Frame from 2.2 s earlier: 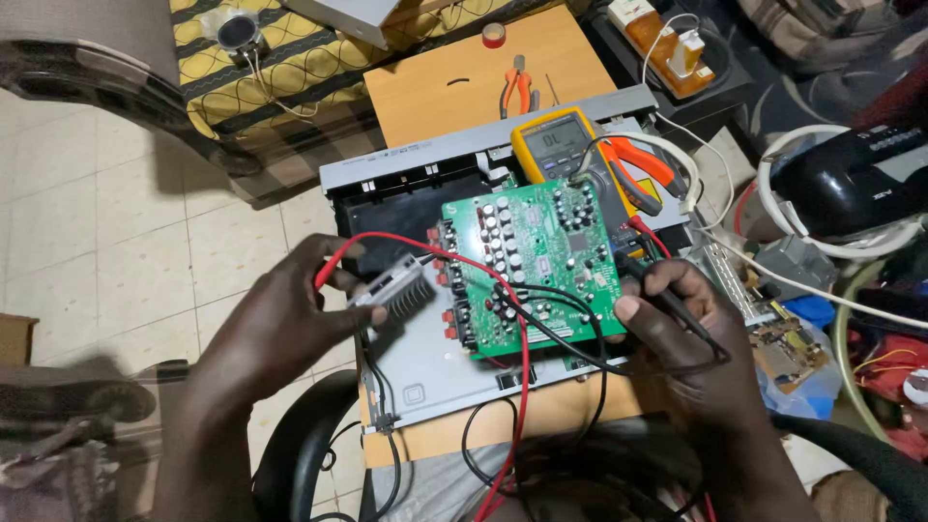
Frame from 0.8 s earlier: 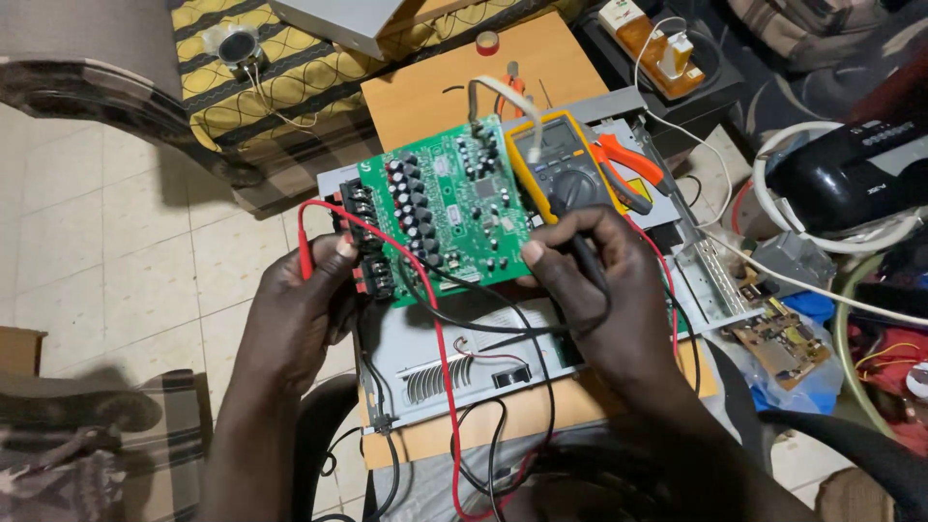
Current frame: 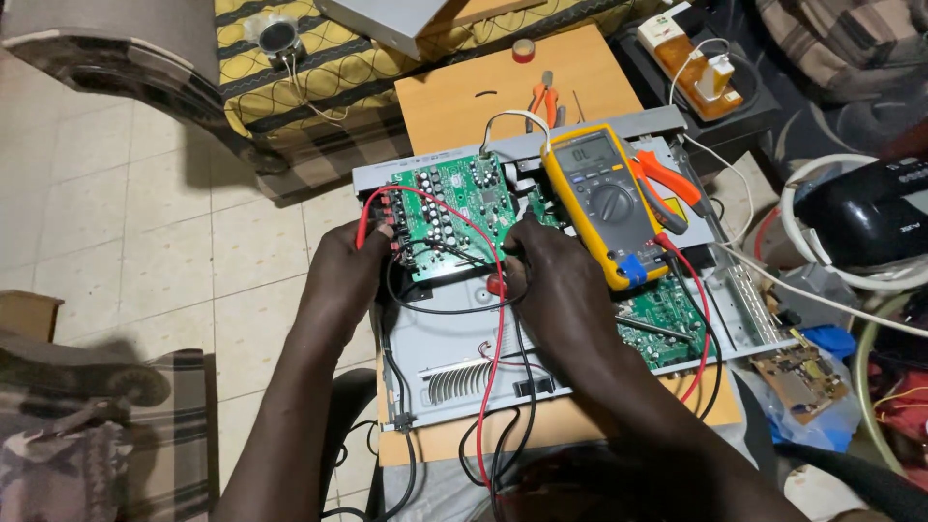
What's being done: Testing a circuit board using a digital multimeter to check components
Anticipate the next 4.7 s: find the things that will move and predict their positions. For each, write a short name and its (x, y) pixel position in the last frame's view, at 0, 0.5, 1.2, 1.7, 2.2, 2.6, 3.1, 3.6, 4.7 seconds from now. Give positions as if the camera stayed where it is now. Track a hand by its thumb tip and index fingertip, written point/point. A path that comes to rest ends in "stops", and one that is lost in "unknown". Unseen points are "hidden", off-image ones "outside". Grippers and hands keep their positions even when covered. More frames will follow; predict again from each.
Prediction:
green circuit board: (450, 218) (443, 221) (423, 232) (355, 295) stops
red multimeter probe: (361, 232) (353, 234) (311, 240) (368, 255) (381, 271) (360, 283) (335, 316) (331, 305) (341, 304)
black multimeter probe: (522, 261) (511, 267) (542, 260) (530, 263) (485, 260) (466, 268) (443, 297) (425, 295) (430, 298)
left hand: (388, 235)/(399, 248) (360, 226)/(360, 207) (343, 208)/(345, 208) (412, 246)/(402, 235) (405, 273)/(407, 257) (391, 281)/(391, 268) (363, 326)/(359, 309) (352, 316)/(353, 299) (362, 314)/(363, 294)
right hand: (513, 258)/(511, 246) (495, 252)/(502, 253) (514, 238)/(516, 222) (487, 257)/(498, 252) (477, 262)/(475, 244) (457, 281)/(459, 261) (435, 318)/(430, 294) (419, 310)/(414, 289) (423, 314)/(418, 292)

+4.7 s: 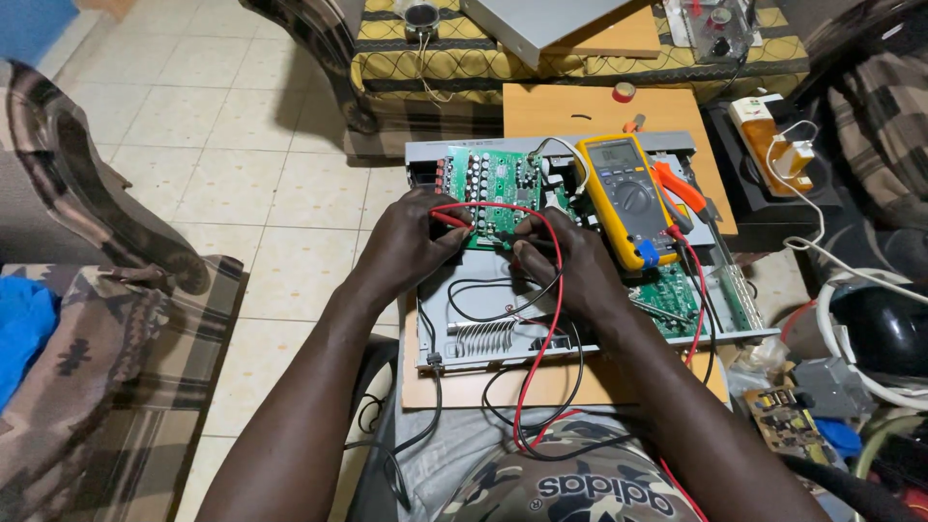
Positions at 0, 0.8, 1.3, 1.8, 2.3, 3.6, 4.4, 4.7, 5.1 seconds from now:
red multimeter probe: (451, 220) (445, 214) (440, 209) (467, 203) (484, 190) (486, 192) (449, 167) (387, 185) (404, 226)
black multimeter probe: (528, 239) (528, 238) (543, 233) (536, 220) (543, 219) (541, 224) (536, 221) (541, 230) (544, 236)
left hand: (465, 235)/(472, 218) (465, 227)/(468, 213) (465, 224)/(464, 210) (482, 211)/(486, 196) (499, 206)/(485, 201) (495, 208)/(484, 201) (465, 175)/(465, 165) (419, 186)/(418, 175) (433, 233)/(429, 221)
right hand: (518, 251)/(518, 232) (519, 248)/(519, 230) (521, 240)/(521, 224) (521, 231)/(521, 209) (533, 221)/(523, 214) (534, 224)/(528, 215) (527, 223)/(523, 215) (522, 233)/(523, 219) (525, 237)/(527, 225)

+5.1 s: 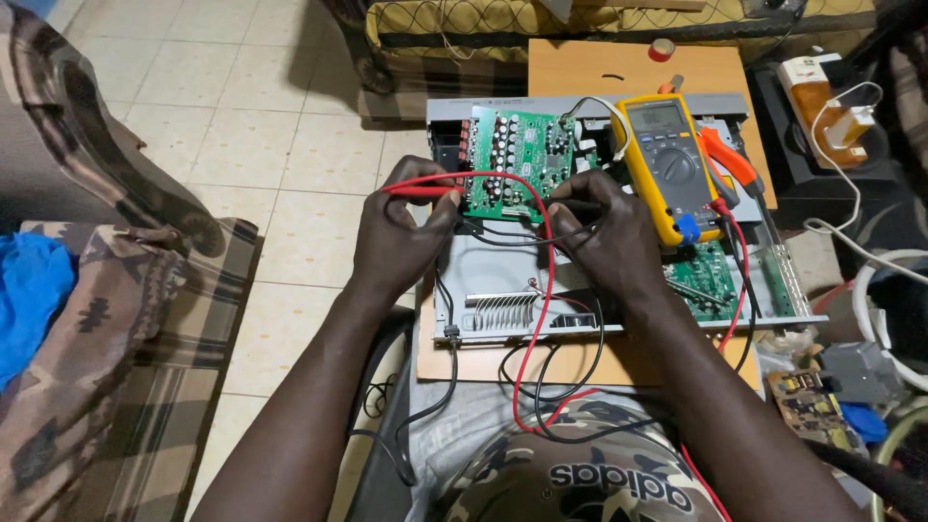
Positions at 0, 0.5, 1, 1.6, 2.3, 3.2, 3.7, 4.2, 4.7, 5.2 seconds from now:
green circuit board: (518, 165) (518, 165) (518, 165) (518, 165) (519, 165) (522, 130) (520, 131) (511, 152) (530, 164) (527, 178)
red multimeter probe: (425, 191) (458, 203) (457, 200) (424, 185) (423, 180) (429, 162) (425, 161) (421, 162) (436, 169) (436, 169)
black multimeter probe: (574, 206) (570, 203) (572, 203) (620, 174) (587, 202) (608, 199) (613, 196) (608, 182) (636, 192) (630, 179)
left hand: (456, 200)/(452, 186) (479, 211)/(479, 200) (478, 207)/(480, 187) (459, 164)/(461, 152) (464, 171)/(448, 156) (470, 160)/(453, 120) (475, 158)/(453, 121) (467, 140)/(447, 121) (482, 139)/(470, 130) (476, 137)/(469, 131)
right hand: (553, 206)/(557, 193) (560, 206)/(561, 193) (558, 205)/(561, 192) (601, 173)/(599, 178) (578, 179)/(574, 182) (578, 195)/(583, 164) (570, 196)/(586, 162) (561, 183)/(570, 177) (603, 164)/(612, 166) (597, 146)/(607, 147)

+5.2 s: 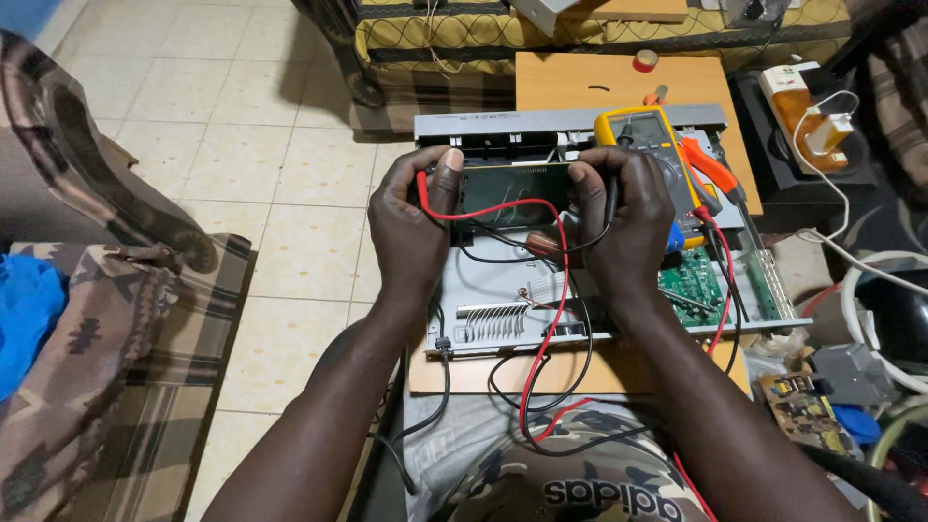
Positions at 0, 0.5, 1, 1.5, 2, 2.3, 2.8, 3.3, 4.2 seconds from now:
green circuit board: (512, 194) (498, 180) (503, 175) (508, 176) stops
red multimeter probe: (422, 187) (394, 178) (439, 141) (433, 142) (440, 144) (443, 144) stops
black multimeter probe: (612, 194) (593, 131) (592, 125) (591, 126) (546, 179) (535, 181) (531, 178) (528, 176) (550, 171)
left hand: (460, 156)/(454, 149) (414, 145)/(426, 122) (470, 127)/(468, 114) (471, 129)/(466, 125) (473, 135)/(469, 131) (475, 137)/(470, 135) (480, 138)/(474, 134) stops
right hand: (578, 162)/(589, 163) (558, 123)/(563, 120) (557, 122)/(562, 116) (567, 124)/(568, 107) (522, 165)/(520, 145) (513, 176)/(523, 152) (511, 173)/(512, 148) (513, 174)/(514, 150) (526, 166)/(532, 140)

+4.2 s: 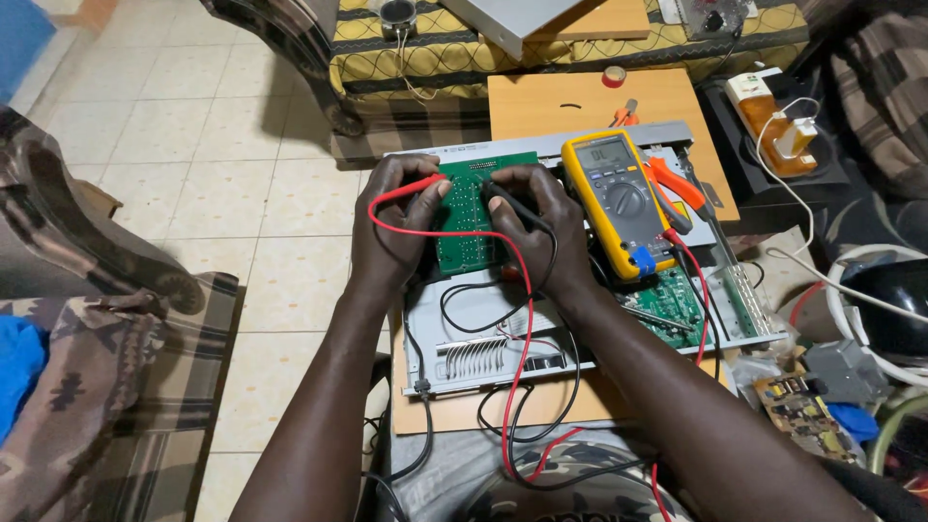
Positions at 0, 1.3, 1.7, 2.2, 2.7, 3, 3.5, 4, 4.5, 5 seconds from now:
red multimeter probe: (412, 187) (415, 189) (416, 191) (417, 190) (417, 191) (416, 190) (416, 191) (416, 192) (408, 170) (410, 163)

